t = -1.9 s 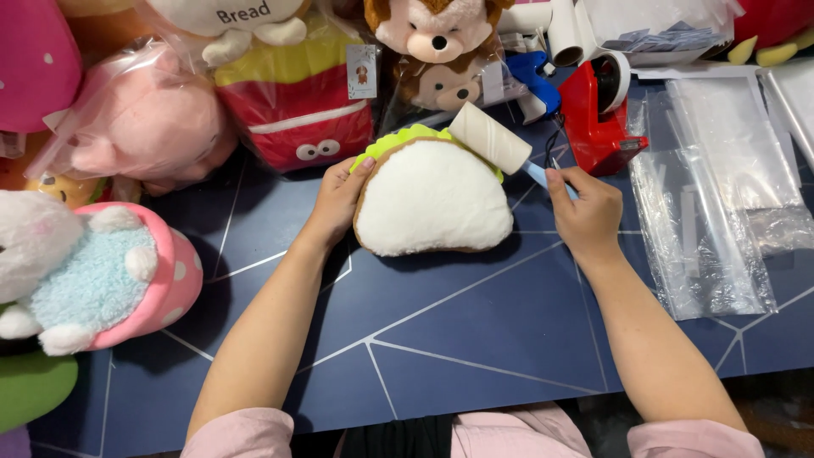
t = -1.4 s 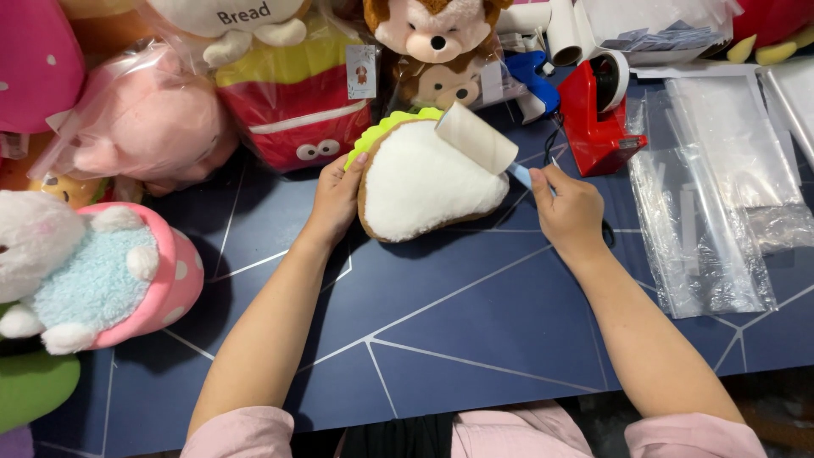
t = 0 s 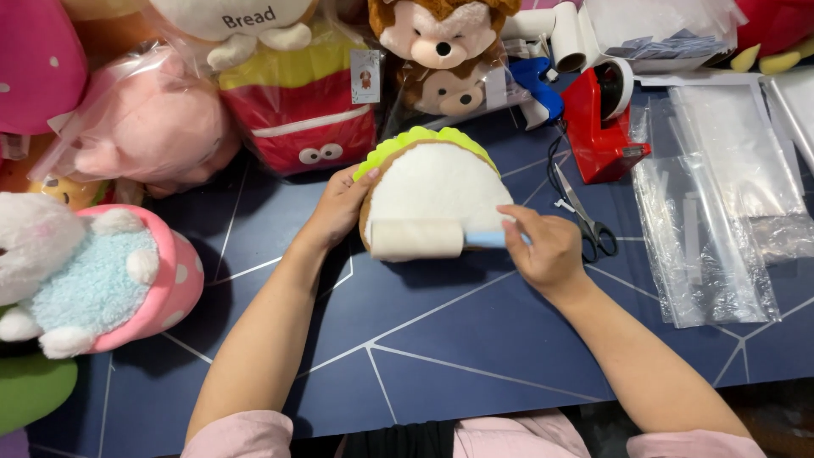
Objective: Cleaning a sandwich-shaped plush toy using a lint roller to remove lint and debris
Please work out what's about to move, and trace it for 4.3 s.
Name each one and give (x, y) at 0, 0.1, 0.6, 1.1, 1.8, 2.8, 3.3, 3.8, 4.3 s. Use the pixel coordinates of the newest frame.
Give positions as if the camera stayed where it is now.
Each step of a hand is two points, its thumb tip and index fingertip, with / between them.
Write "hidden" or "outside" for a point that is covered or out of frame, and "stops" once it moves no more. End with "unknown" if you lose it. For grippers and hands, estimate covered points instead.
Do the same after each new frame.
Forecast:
sandwich plush toy: (434, 193) (438, 196) (423, 199) (424, 201) (430, 204) (429, 164) (420, 167) (426, 166) (419, 185)
lint roller with blue handle: (436, 238) (457, 197) (466, 182) (496, 163) (498, 163) (424, 212) (490, 158) (458, 179) (451, 232)
left hand: (378, 167)/(388, 179) (385, 169)/(394, 181) (358, 156)/(375, 163) (362, 160)/(377, 169) (367, 162)/(382, 172) (350, 180)/(360, 206) (362, 162)/(364, 184) (360, 153)/(371, 166) (362, 155)/(375, 163)
right hand: (507, 224)/(504, 209) (533, 197)/(523, 191) (505, 223)/(509, 207) (529, 203)/(539, 188) (526, 202)/(535, 186) (483, 241)/(472, 224) (520, 212)/(528, 186) (492, 213)/(495, 205) (489, 237)/(505, 238)

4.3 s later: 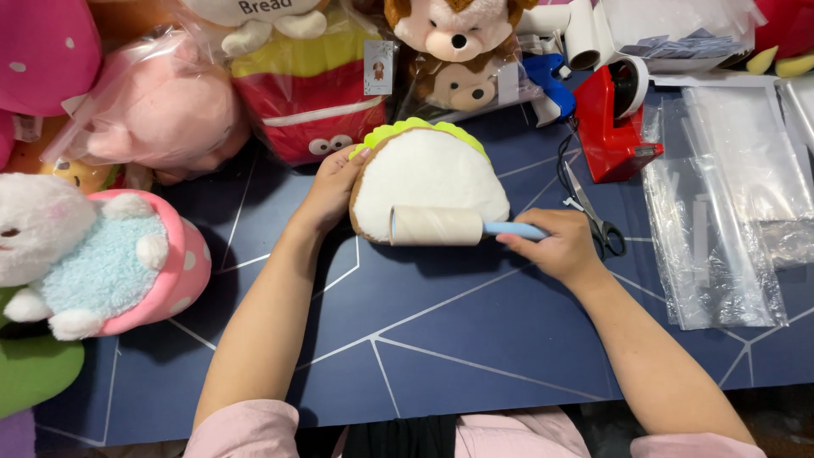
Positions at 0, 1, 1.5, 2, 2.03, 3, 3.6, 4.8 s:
sandwich plush toy: (427, 179) (427, 180) (428, 183) (435, 185) (435, 185) (442, 154) (428, 151) (429, 155)
lint roller with blue handle: (459, 226) (507, 178) (515, 158) (518, 154) (520, 150) (530, 139) (540, 128) (509, 144)
left hand: (372, 148)/(384, 156) (383, 165)/(382, 134) (382, 184)/(382, 139) (365, 149)/(384, 148) (364, 150)/(383, 149) (376, 152)/(382, 169) (350, 156)/(360, 159) (386, 183)/(379, 183)
right hand: (498, 233)/(514, 235) (552, 188)/(563, 217) (579, 164)/(584, 218) (574, 168)/(577, 216) (576, 167)/(577, 215) (545, 183)/(549, 188) (556, 175)/(563, 165) (537, 200)/(531, 177)

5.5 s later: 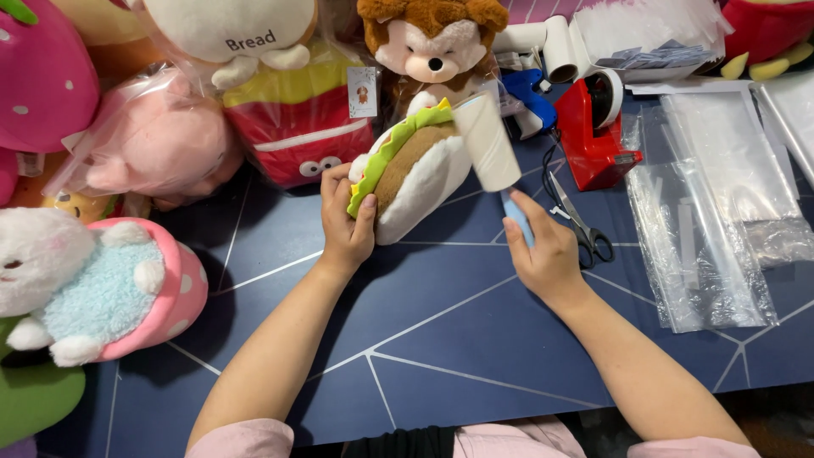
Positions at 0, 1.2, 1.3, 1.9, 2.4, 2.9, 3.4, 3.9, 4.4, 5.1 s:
sandwich plush toy: (413, 170) (422, 170) (427, 165) (429, 166) (432, 162) (431, 162) (433, 162) (414, 170) (404, 174) (422, 175)
lint roller with blue handle: (495, 160) (505, 168) (467, 219) (467, 192) (450, 225) (447, 253) (463, 204) (447, 265) (498, 191) (519, 153)
left hand: (371, 194)/(364, 204) (376, 197)/(382, 207) (375, 196)/(383, 210) (371, 192)/(378, 214) (374, 194)/(381, 215) (376, 197)/(378, 216) (379, 194)/(382, 214) (355, 174)/(365, 203) (360, 182)/(370, 210) (365, 195)/(367, 203)
right hand: (505, 220)/(507, 194) (529, 214)/(536, 193) (503, 244)/(504, 224) (501, 227)/(501, 209) (502, 244)/(497, 229) (492, 260)/(484, 247) (501, 233)/(503, 215) (495, 269)/(491, 257) (531, 228)/(540, 216) (544, 189)/(553, 192)

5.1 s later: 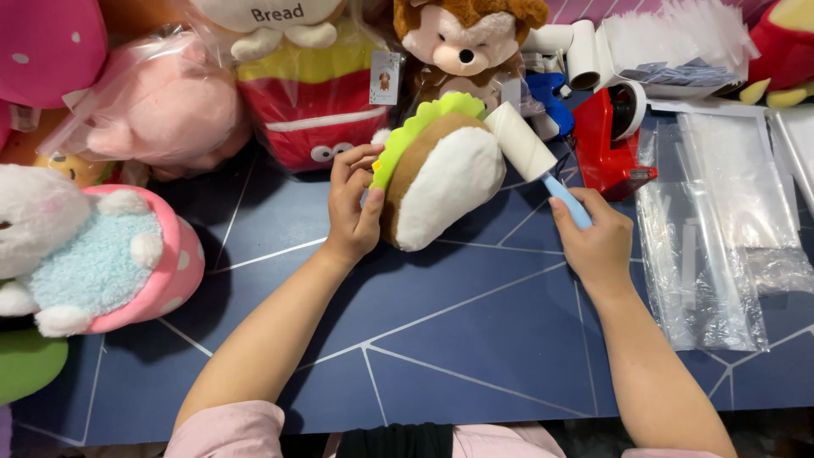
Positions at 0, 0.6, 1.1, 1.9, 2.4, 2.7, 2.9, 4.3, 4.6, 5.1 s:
sandwich plush toy: (438, 172) (432, 164) (440, 166) (436, 166) (441, 170) (437, 169) (449, 171) (458, 175) stops
lint roller with blue handle: (533, 158) (507, 177) (526, 161) (494, 181) (529, 175) (497, 189) (445, 214) (512, 173) (540, 161) (535, 178)
left hand: (377, 187)/(377, 195) (366, 158)/(374, 171) (369, 151)/(377, 169) (372, 149)/(378, 165) (370, 151)/(375, 169) (376, 156)/(372, 155) (380, 169)/(378, 141) (386, 183)/(393, 164) (386, 184)/(393, 164) (383, 177)/(393, 157)
right hand: (555, 197)/(563, 201) (535, 219)/(542, 210) (543, 201)/(544, 202) (508, 232)/(524, 240) (534, 218)/(548, 236) (507, 243)/(521, 243) (474, 261)/(487, 255) (522, 226)/(532, 234) (541, 212)/(546, 223) (539, 221)/(546, 232)

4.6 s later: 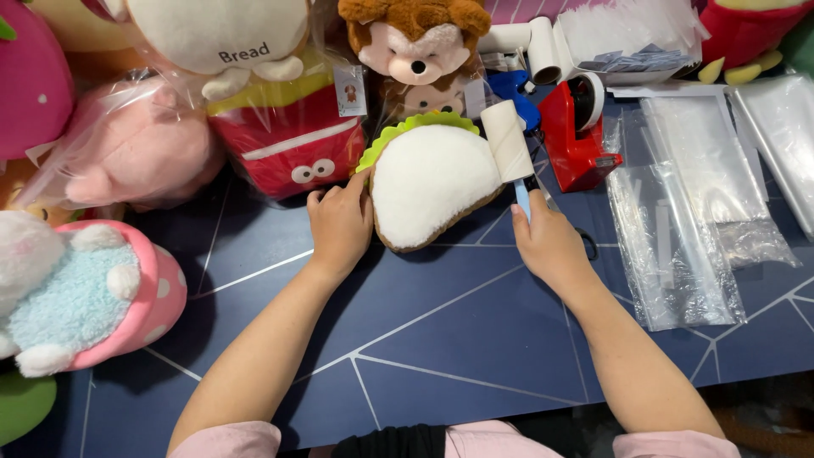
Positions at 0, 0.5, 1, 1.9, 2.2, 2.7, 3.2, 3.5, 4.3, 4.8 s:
sandwich plush toy: (431, 179) (434, 181) (436, 181) (434, 184) (435, 185) (450, 189) (473, 214) (475, 258) (458, 259) (458, 259)
lint roller with blue handle: (511, 158) (508, 174) (512, 152) (507, 159) (498, 164) (530, 143) (584, 112) (577, 130) (534, 134) (523, 136)
bagged bread plush toy: (220, 34) (220, 34) (220, 34) (220, 34) (220, 34) (220, 34) (220, 34) (220, 34) (220, 34) (275, 258)
left hand: (364, 193)/(368, 173) (359, 187)/(368, 167) (368, 182)/(363, 157) (361, 169)/(350, 152) (378, 158)/(347, 150) (405, 205)/(360, 177) (432, 256)/(431, 232) (426, 295)/(429, 276) (333, 330)/(334, 310) (258, 324)/(249, 359)
right hand: (517, 207)/(523, 218) (516, 216)/(525, 226) (519, 203)/(523, 210) (512, 205)/(515, 214) (512, 212)/(516, 220) (548, 204)/(557, 177) (603, 173)/(630, 166) (616, 159)/(639, 158) (549, 90)/(575, 102) (530, 122)/(559, 100)

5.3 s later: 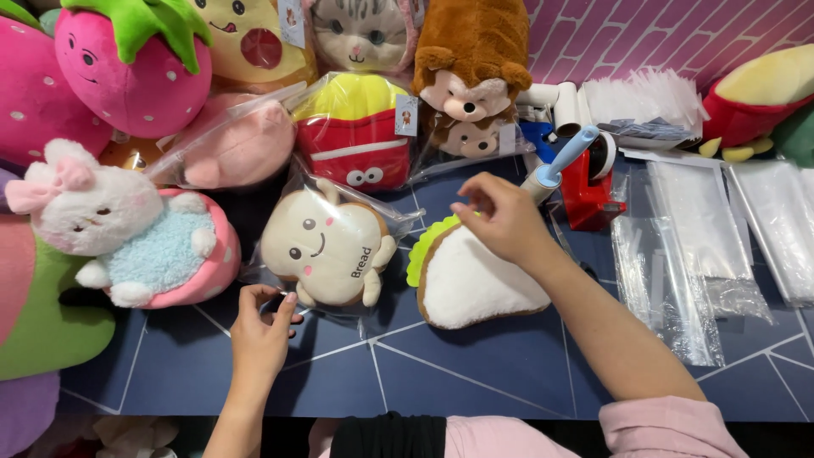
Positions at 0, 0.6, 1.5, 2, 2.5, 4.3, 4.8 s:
bagged bread plush toy: (326, 246) (337, 229) (380, 66) outside outside hidden hidden
left hand: (291, 296)/(276, 296) (323, 285)/(287, 259) (362, 131)/(322, 63) unknown
right hand: (455, 207)/(463, 201) (384, 230)/(385, 197) (420, 125)/(446, 86) outside outside (312, 5)/outside (306, 34)/outside

